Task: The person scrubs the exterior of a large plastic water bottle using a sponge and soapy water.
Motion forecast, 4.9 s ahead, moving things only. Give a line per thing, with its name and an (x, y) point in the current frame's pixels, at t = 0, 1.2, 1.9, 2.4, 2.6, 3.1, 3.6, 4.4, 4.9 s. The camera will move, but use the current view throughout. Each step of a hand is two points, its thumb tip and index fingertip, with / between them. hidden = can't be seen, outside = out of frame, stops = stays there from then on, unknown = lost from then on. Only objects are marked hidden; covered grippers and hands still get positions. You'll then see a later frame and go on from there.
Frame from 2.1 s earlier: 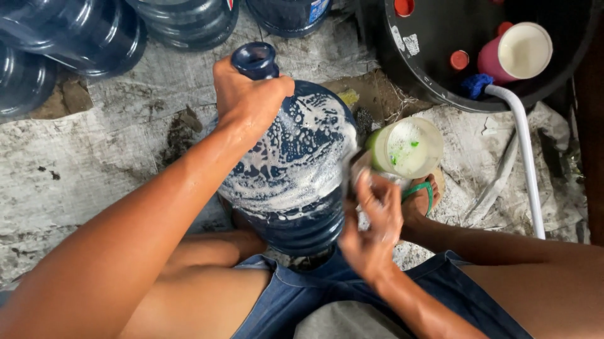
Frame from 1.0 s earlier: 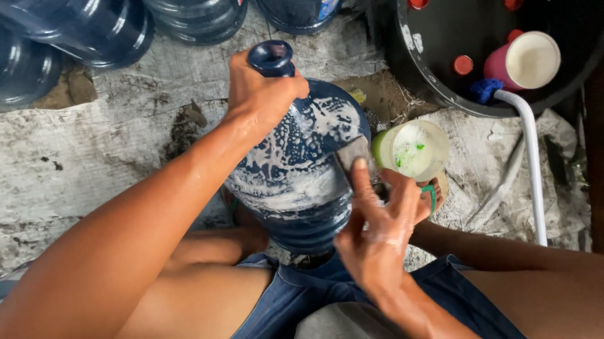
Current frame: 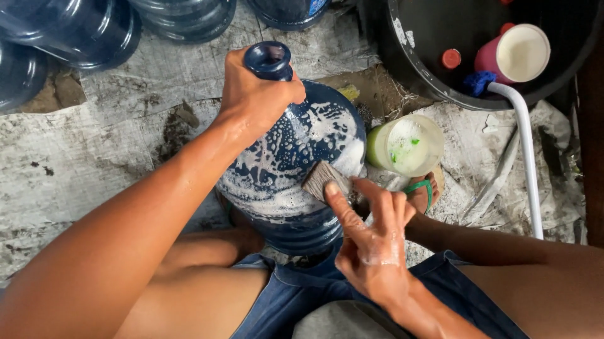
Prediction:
soapy blue water bottle: (293, 168) (292, 172) (294, 175) (283, 169) (284, 169) (282, 167) (281, 166) (280, 170) (285, 173)
brown scrub brush: (330, 186) (353, 151) (344, 143) (368, 144) (346, 187) (371, 159) (336, 200) (319, 222) (296, 214)
left hand: (300, 98)/(293, 85) (304, 101)/(297, 92) (312, 104)/(303, 96) (294, 91)/(286, 81) (288, 90)/(279, 78) (288, 90)/(275, 78) (290, 89)/(278, 78) (284, 91)/(275, 81) (294, 94)/(282, 87)
right hand: (364, 230)/(344, 176) (384, 198)/(360, 146) (387, 187)/(347, 136) (371, 177)/(374, 138) (355, 208)/(355, 182) (361, 187)/(376, 155) (334, 226)/(349, 196) (319, 247)/(321, 220) (325, 241)/(303, 218)

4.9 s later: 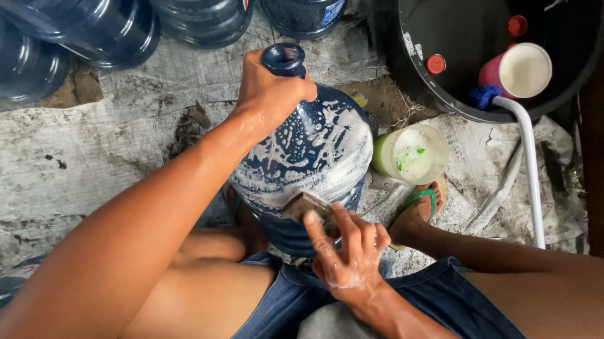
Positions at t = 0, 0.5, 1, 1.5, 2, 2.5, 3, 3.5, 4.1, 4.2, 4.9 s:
soapy blue water bottle: (301, 169) (302, 170) (308, 173) (307, 175) (314, 172) (306, 170) (305, 170) (301, 165) (307, 162) stops
brown scrub brush: (310, 210) (296, 217) (277, 211) (301, 203) (289, 203) (380, 137) (382, 162) (356, 195) (351, 187) (334, 188) (377, 145)
left hand: (314, 94)/(304, 87) (313, 95)/(301, 88) (322, 98)/(309, 86) (325, 104)/(313, 92) (326, 91)/(314, 83) (317, 103)/(308, 88) (311, 96)/(301, 81) (307, 94)/(297, 76) (324, 96)/(318, 62) (329, 81)/(304, 56) (311, 92)/(306, 80)
right hand: (336, 238)/(317, 214) (308, 243)/(291, 226) (290, 240)/(269, 217) (350, 238)/(313, 195) (309, 229)/(284, 203) (398, 189)/(385, 133) (383, 190)/(394, 150) (359, 228)/(366, 193) (363, 237)/(355, 192) (354, 238)/(343, 193) (385, 200)/(381, 145)

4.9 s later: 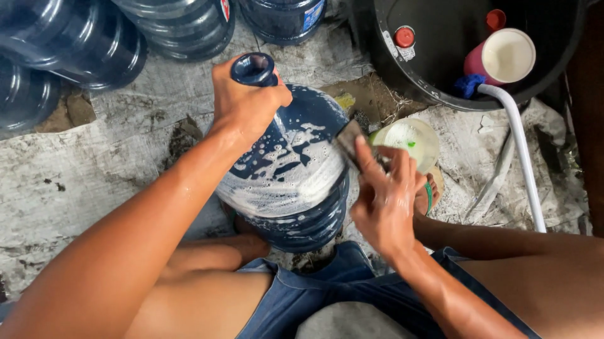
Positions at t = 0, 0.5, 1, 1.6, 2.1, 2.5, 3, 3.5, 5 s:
brown scrub brush: (355, 146) (341, 152) (334, 195) (351, 171) (328, 202) (347, 177) (332, 196) (343, 171) (331, 163)
left hand: (285, 101)/(277, 90) (289, 101)/(283, 92) (279, 92)/(261, 86) (276, 94)/(263, 84) (276, 94)/(262, 83) (278, 92)/(266, 81) (272, 87)/(256, 81) (267, 88)/(252, 78) (292, 116)/(286, 98)
right hand: (369, 199)/(356, 146) (363, 206)/(346, 151) (341, 219)/(346, 189) (339, 196)/(362, 164) (319, 227)/(344, 190) (333, 198)/(360, 171) (315, 224)/(344, 192) (327, 194)/(347, 160) (375, 216)/(343, 153)

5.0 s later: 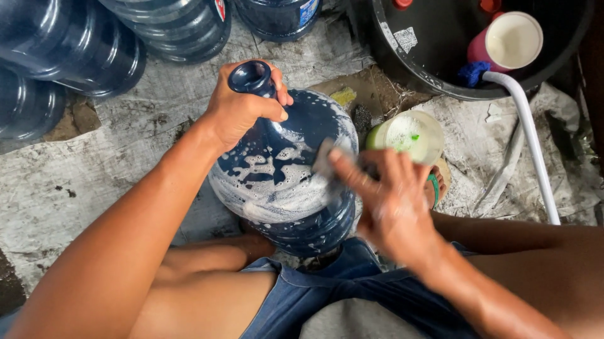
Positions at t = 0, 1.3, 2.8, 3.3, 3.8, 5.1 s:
brown scrub brush: (330, 160) (353, 177) (353, 128) (330, 164) (347, 130) (376, 156)
left hand: (289, 114)/(281, 95) (276, 108)/(266, 87) (296, 116)/(289, 97) (298, 121)/(293, 101) (303, 122)/(299, 107) (301, 110)/(291, 96)
right hand: (377, 212)/(342, 150) (334, 206)/(365, 172) (383, 174)/(356, 118) (379, 199)/(332, 137) (383, 166)/(340, 121) (394, 191)/(379, 140)

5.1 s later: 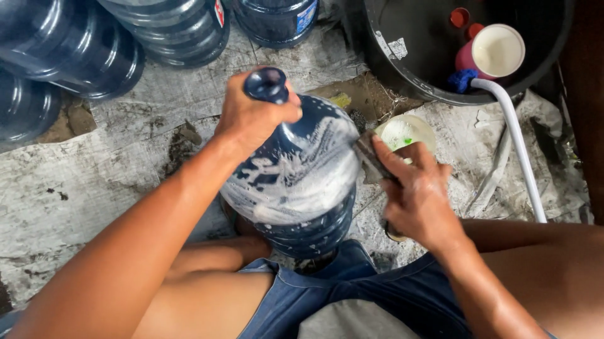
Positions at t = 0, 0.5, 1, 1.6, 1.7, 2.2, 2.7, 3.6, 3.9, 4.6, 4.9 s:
soapy blue water bottle: (292, 176) (279, 170) (285, 173) (292, 176) (293, 177) (290, 175) (283, 174) (278, 174) (283, 173) (283, 174) (291, 175)
brown scrub brush: (372, 156) (334, 177) (348, 146) (323, 165) (318, 170) (362, 127) (360, 175) (351, 186) (305, 223) (336, 169) (277, 221)
left hand: (300, 111)/(291, 97) (272, 107)/(261, 90) (285, 114)/(277, 95) (300, 123)/(297, 109) (303, 125)/(299, 112) (296, 119)/(291, 103) (284, 115)/(275, 97) (276, 115)/(267, 97) (279, 116)/(272, 97) (284, 120)/(276, 101) (295, 121)/(288, 103)
right hand: (390, 190)/(374, 141) (352, 213)/(348, 170) (368, 190)/(356, 140) (372, 204)/(330, 148) (364, 209)/(321, 153) (377, 165)/(364, 117) (348, 200)/(368, 167) (356, 209)/(349, 184) (325, 242)/(309, 221) (357, 214)/(341, 165) (311, 247)/(281, 213)

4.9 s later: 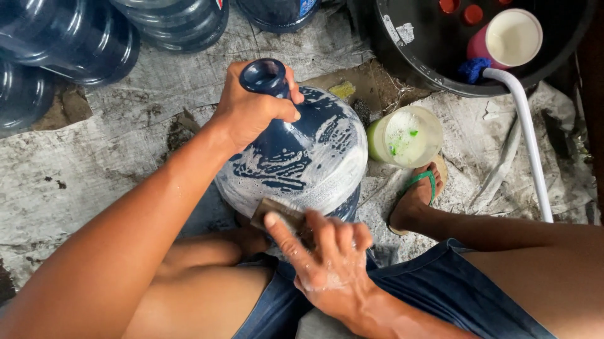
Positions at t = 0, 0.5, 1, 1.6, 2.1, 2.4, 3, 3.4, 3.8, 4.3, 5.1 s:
soapy blue water bottle: (293, 169) (285, 167) (288, 164) (284, 163) (291, 154) (287, 156) (302, 130) (306, 156) (302, 186) (304, 180) (295, 164)
brown scrub brush: (277, 218) (320, 200) (330, 189) (350, 158) (404, 138) (405, 131) (407, 118) (363, 156) (343, 173) (365, 156) (349, 167)
left hand: (297, 111)/(290, 92) (286, 107)/(276, 87) (288, 112)/(279, 81) (279, 110)/(268, 79) (276, 67)/(251, 58) (256, 84)/(237, 73) (249, 66)/(228, 60) (223, 131)/(213, 119) (203, 208)/(201, 209) (222, 191)/(219, 197) (196, 196)/(186, 198)
right hand: (313, 245)/(282, 210) (344, 232)/(328, 194) (355, 218)/(336, 181) (360, 185)/(357, 150) (410, 143)/(408, 135) (405, 138)/(412, 139) (417, 126)/(420, 113) (371, 174)/(379, 141) (350, 197)/(349, 156) (369, 174)/(367, 138) (349, 189)/(359, 150)

